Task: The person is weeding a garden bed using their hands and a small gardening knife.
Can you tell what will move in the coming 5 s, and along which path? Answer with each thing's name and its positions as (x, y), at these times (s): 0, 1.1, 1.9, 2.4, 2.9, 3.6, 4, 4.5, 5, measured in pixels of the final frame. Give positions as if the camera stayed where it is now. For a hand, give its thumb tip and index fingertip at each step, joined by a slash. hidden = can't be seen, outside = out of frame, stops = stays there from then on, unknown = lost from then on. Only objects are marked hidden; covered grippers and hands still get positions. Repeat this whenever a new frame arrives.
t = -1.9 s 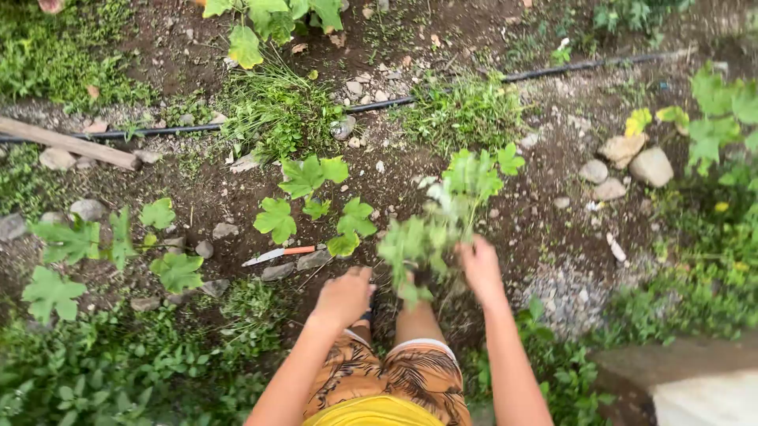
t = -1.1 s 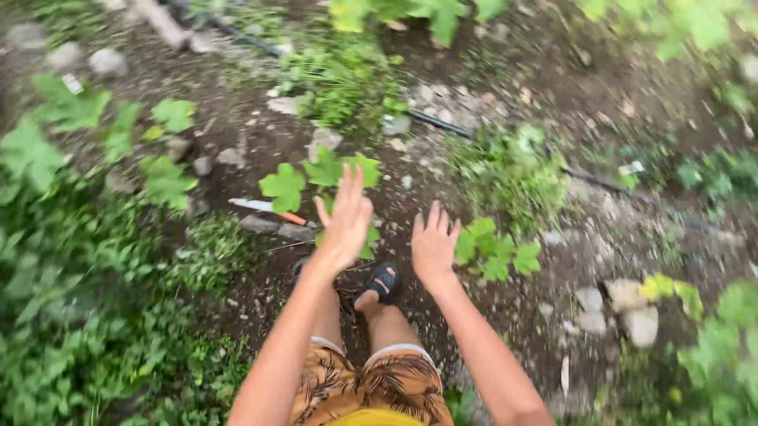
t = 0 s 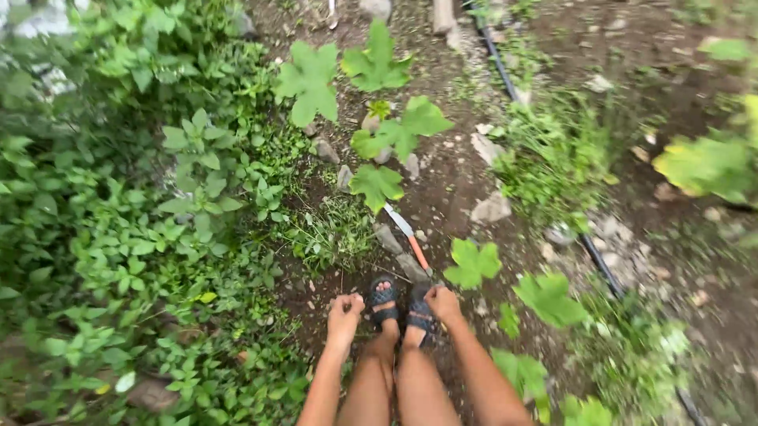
knife with orange handle: (407, 233) (407, 233) (407, 233) (407, 233) (406, 228) (416, 238) (430, 220) (402, 199) (402, 199)
bunch of stringy green weeds: (332, 233) (329, 253) (571, 156) (516, 179) (516, 179) (516, 179) (516, 179) hidden hidden
left hand: (359, 298)/(359, 302) (329, 267)/(343, 270) (485, 209)/(489, 211) (370, 255)/(348, 253) (360, 262)/(361, 261) (364, 280)/(364, 279) (339, 278)/(339, 278) (311, 213)/(313, 212) (306, 231)/(309, 229)
right hand: (426, 294)/(428, 295) (342, 246)/(358, 251) (571, 196)/(595, 189) (397, 286)/(396, 283) (415, 255)/(425, 248) (419, 260)/(427, 263) (424, 240)/(437, 236) (334, 195)/(332, 183) (319, 202)/(318, 200)

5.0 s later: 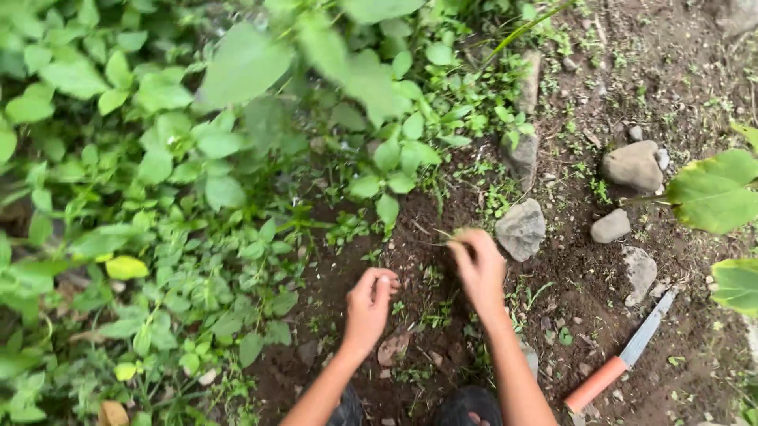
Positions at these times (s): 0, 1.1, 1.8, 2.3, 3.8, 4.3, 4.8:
handful of small leafy weeds: (394, 166) (394, 166) (395, 145) (408, 193) (310, 213) (404, 204) (331, 234)
left hand: (388, 280)/(394, 278) (374, 291)/(377, 287) (350, 292)/(352, 288) (347, 294)/(351, 290) (332, 296)/(339, 290) (345, 308)/(351, 303) (349, 313)/(356, 308)
right hand: (458, 244)/(458, 239) (411, 212)/(414, 209) (372, 175)/(376, 167) (403, 199)/(400, 200) (335, 224)/(335, 217) (399, 209)/(399, 202) (365, 229)/(361, 220)

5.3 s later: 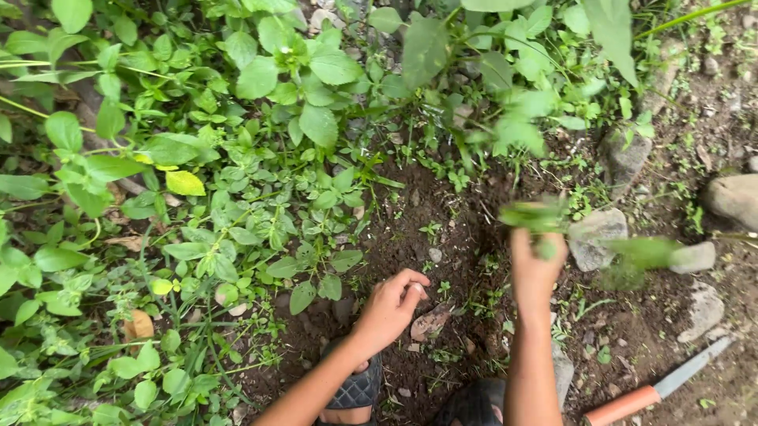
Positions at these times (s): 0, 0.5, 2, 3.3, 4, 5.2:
handful of small leafy weeds: (539, 222) (423, 220) (603, 311) (498, 346) (564, 365) outside
left hand: (419, 287)/(426, 283) (412, 278)/(416, 276) (445, 284)/(433, 284) (449, 356)/(443, 356) (479, 343)/(480, 339) outside
right hand: (522, 223)/(521, 208) (453, 237)/(445, 225) (578, 310)/(582, 301) (539, 379)/(537, 345) (563, 387)/(556, 382) outside

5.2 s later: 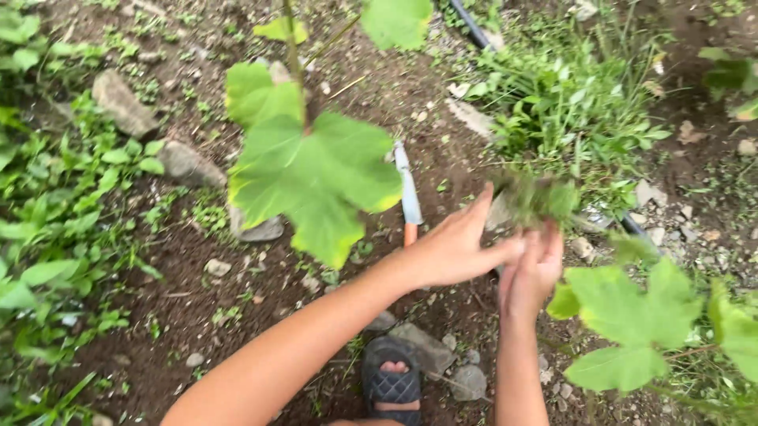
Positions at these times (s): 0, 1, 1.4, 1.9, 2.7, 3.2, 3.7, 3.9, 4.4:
handful of weed sprigs and grass: hidden hidden hidden hidden hidden (224, 152) (251, 120) (254, 119) (221, 120)
left hand: (512, 250)/(482, 192) (210, 316)/(196, 312) (199, 231)/(182, 231) (206, 199)/(197, 195) (144, 227)/(150, 226) (177, 230)/(174, 235) (186, 216)/(187, 216) (180, 219)/(177, 225) (167, 232)/(158, 240)
right hand: (529, 227)/(539, 214) (281, 241)/(288, 222) (284, 237)/(296, 234) (266, 270)/(279, 275) (233, 175)/(246, 166) (213, 158)/(223, 148) (244, 123)/(253, 107) (256, 120)/(253, 112) (223, 120)/(217, 114)

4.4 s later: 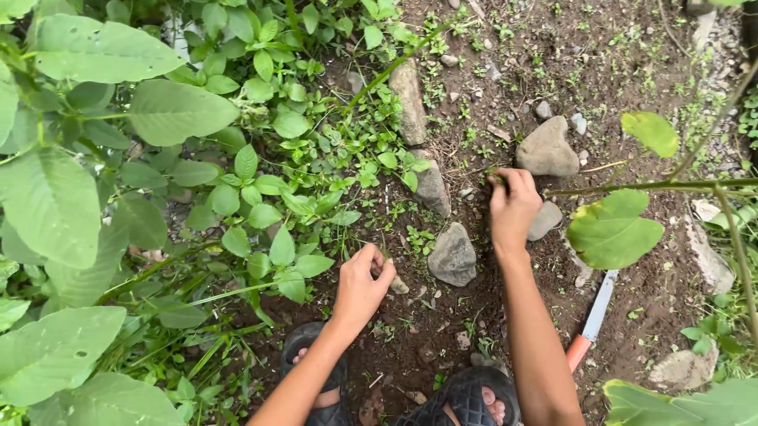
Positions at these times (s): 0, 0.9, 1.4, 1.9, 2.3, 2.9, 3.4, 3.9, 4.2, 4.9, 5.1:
handful of weed sprigs and grass: (495, 179) (488, 226) (487, 241) (393, 214) (388, 221) (339, 229) (338, 221) (314, 224) (392, 196) (334, 192) (332, 209)
left hand: (390, 263)/(378, 265) (375, 257)/(372, 245) (428, 250)/(413, 245) (375, 266)/(366, 273) (340, 265)/(337, 275) (279, 251)/(290, 257) (275, 250)/(287, 263) (279, 249)/(282, 270) (277, 257)/(282, 273) (271, 254)/(281, 269) (264, 262)/(272, 265)
right hand: (496, 179)/(495, 172) (484, 229)/(478, 225) (479, 250)/(480, 233) (399, 225)/(398, 205) (392, 223)/(390, 217) (356, 246)/(340, 226) (359, 236)/(345, 226) (319, 230)/(312, 214) (372, 208)/(368, 202) (356, 220)/(349, 206) (352, 220)/(343, 213)

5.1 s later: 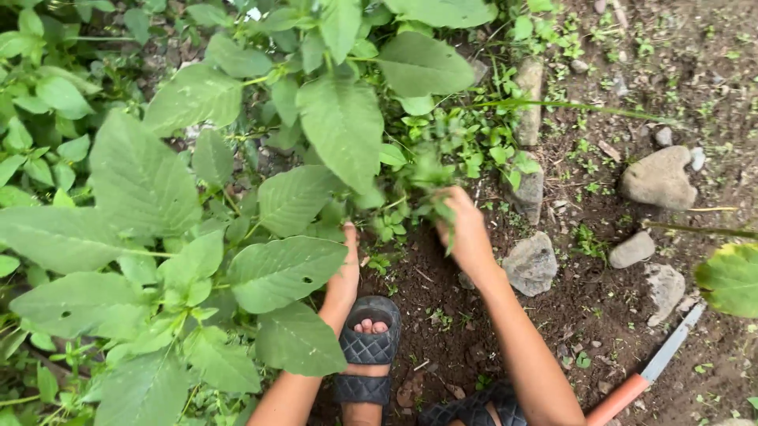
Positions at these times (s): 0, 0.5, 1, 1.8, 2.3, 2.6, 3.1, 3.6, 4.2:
handful of weed sprigs and grass: (429, 189) (441, 186) (436, 176) (472, 221) (473, 228) (478, 228) (413, 218) (458, 215) (398, 218)
leafy weed stems: hidden hidden hidden (361, 188) (395, 158) (378, 187) (365, 243) (423, 274) hidden
tall broad-leaved weed plant: (184, 284) (184, 284) (184, 284) (184, 284) (184, 284) (184, 284) (184, 284) (184, 284) (244, 246)
left hand: (348, 226)/(351, 231) (371, 254)/(374, 260) (354, 250)/(349, 243) (374, 250)/(384, 247) (372, 183)/(372, 171) (371, 207)/(378, 211) (377, 263)/(361, 246) (412, 309)/(412, 302) (337, 244)/(338, 234)
right hand: (447, 204)/(439, 196) (447, 208)/(440, 198) (414, 191)/(412, 190) (451, 231)/(452, 226) (453, 234)/(457, 237) (461, 233)/(464, 232) (428, 238)/(425, 225) (443, 238)/(441, 234) (403, 231)/(395, 240)

